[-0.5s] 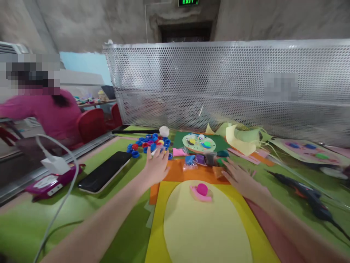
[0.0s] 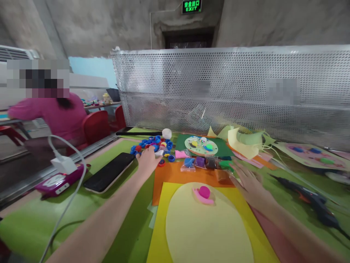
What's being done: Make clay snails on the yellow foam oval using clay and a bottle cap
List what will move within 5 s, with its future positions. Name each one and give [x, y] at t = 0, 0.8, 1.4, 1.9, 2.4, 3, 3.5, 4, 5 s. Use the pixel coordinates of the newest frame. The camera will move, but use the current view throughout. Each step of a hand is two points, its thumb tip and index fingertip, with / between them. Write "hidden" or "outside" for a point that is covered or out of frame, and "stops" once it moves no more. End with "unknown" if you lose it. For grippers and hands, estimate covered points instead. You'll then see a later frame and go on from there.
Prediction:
small bag of white clay: [159, 153] [220, 197] [218, 204] [231, 217] [228, 219] [227, 221] [220, 216] [225, 209] [222, 216]
left hand: [157, 153]/[155, 149] [222, 225]/[213, 211] [217, 212]/[219, 225] [215, 204]/[208, 212] [218, 211]/[201, 163] [223, 216]/[192, 160] [216, 201]/[192, 168] [206, 180]/[194, 161] [208, 210]/[212, 173]
right hand: [231, 176]/[229, 166] [221, 193]/[215, 184] [231, 216]/[212, 192] [226, 236]/[211, 201] [226, 230]/[210, 191] [228, 237]/[209, 185] [221, 227]/[210, 182] [229, 219]/[216, 182] [222, 232]/[214, 183]

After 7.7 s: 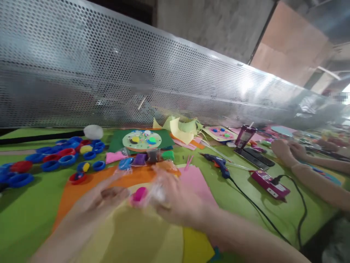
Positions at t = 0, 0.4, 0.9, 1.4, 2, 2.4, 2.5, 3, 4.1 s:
small bag of white clay: [157, 192] [124, 162] [104, 175] stops
tiny piece of white clay: hidden [139, 191] [141, 200] [143, 210] [141, 208] [136, 194] [139, 197] [134, 210] [132, 207]
tiny piece of white clay: hidden hidden hidden hidden hidden [169, 170] [162, 184] [156, 198] [156, 200]
left hand: [128, 183]/[123, 171] [130, 191]/[125, 170] [136, 202]/[125, 175] [142, 204]/[136, 185] [145, 207]/[133, 186] [132, 187]/[132, 172] [136, 190]/[134, 175] [140, 207]/[138, 181] [136, 204]/[137, 185]
right hand: [153, 206]/[153, 170] [115, 167]/[114, 155] [135, 204]/[117, 210] [146, 210]/[139, 212] [147, 213]/[142, 217] [170, 171]/[171, 173] [161, 183]/[163, 185] [155, 197]/[158, 200] [152, 201]/[153, 203]

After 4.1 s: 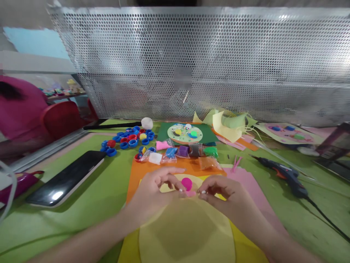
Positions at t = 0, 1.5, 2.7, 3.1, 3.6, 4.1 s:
tiny piece of white clay: [181, 191] [179, 188] [176, 189] [176, 189] [174, 192] [174, 189]
left hand: [185, 190]/[184, 173] [165, 193]/[176, 191] [166, 192]/[168, 193] [161, 192]/[169, 192] [158, 188]/[160, 194] [170, 186]/[170, 192]
right hand: [200, 193]/[200, 195] [204, 195]/[205, 204] stops

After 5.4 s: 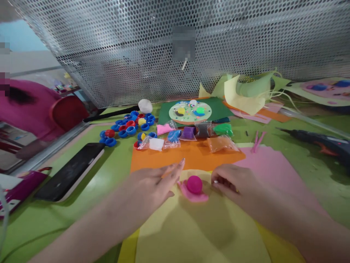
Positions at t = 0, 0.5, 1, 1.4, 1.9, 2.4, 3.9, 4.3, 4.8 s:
tiny piece of white clay: [215, 182] [215, 182] [214, 181] [214, 181] [209, 173] [205, 207] hidden hidden hidden
left hand: [164, 187]/[181, 163] [167, 193]/[178, 168] [171, 201]/[179, 172] [173, 203]/[178, 174] [179, 193]/[178, 158] [205, 217]/[206, 178] [171, 179]/[192, 153] [171, 185]/[194, 155] [172, 185]/[188, 149]

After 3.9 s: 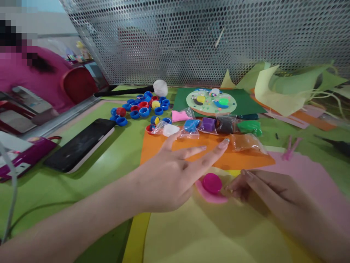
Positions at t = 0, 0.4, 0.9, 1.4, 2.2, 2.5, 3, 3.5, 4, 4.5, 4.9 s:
left hand: [190, 173]/[224, 148] [191, 179]/[227, 150] [190, 178]/[223, 142] [188, 176]/[222, 135] [184, 174]/[211, 140] [184, 173]/[211, 142] [181, 174]/[217, 147] [184, 175]/[224, 153] [172, 157]/[205, 122] [177, 170]/[208, 142] [186, 176]/[195, 150]
right hand: [239, 175]/[234, 200] [239, 175]/[236, 200] [240, 177]/[236, 199] [236, 177]/[230, 197] [235, 175]/[234, 201] [236, 175]/[232, 200] [236, 176]/[235, 202] [236, 178]/[232, 202] [234, 177]/[231, 199] [234, 178]/[225, 165] [221, 191]/[216, 165]

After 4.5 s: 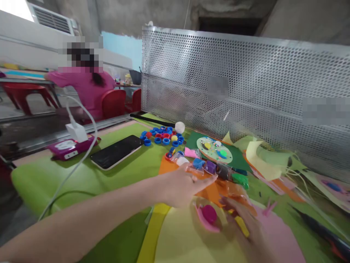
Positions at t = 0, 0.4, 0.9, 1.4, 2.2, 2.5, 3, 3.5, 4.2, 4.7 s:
small bag of black clay: [223, 172] [223, 172] [223, 172] [223, 172] [223, 172] [223, 172] [223, 172] [223, 172] [223, 168] [220, 196]
pale yellow foam oval: [200, 246] [200, 246] [203, 253] [205, 257] [202, 257] [197, 248] [187, 234] [185, 231] stops
left hand: [189, 193]/[215, 179] [195, 200]/[203, 182] [195, 220]/[201, 194] [207, 210]/[196, 204] [207, 218]/[188, 208] [206, 211]/[184, 198] [197, 183]/[187, 181] [201, 243]/[218, 195] [211, 250]/[232, 224] [211, 188]/[209, 192]
right hand: [229, 213]/[223, 202] [216, 226]/[215, 201] [217, 233]/[217, 204] [222, 260]/[228, 214] [217, 238]/[226, 209] [222, 240]/[231, 202] [227, 220]/[229, 194] [241, 198]/[237, 184] [222, 166]/[227, 163] [232, 206]/[225, 191]

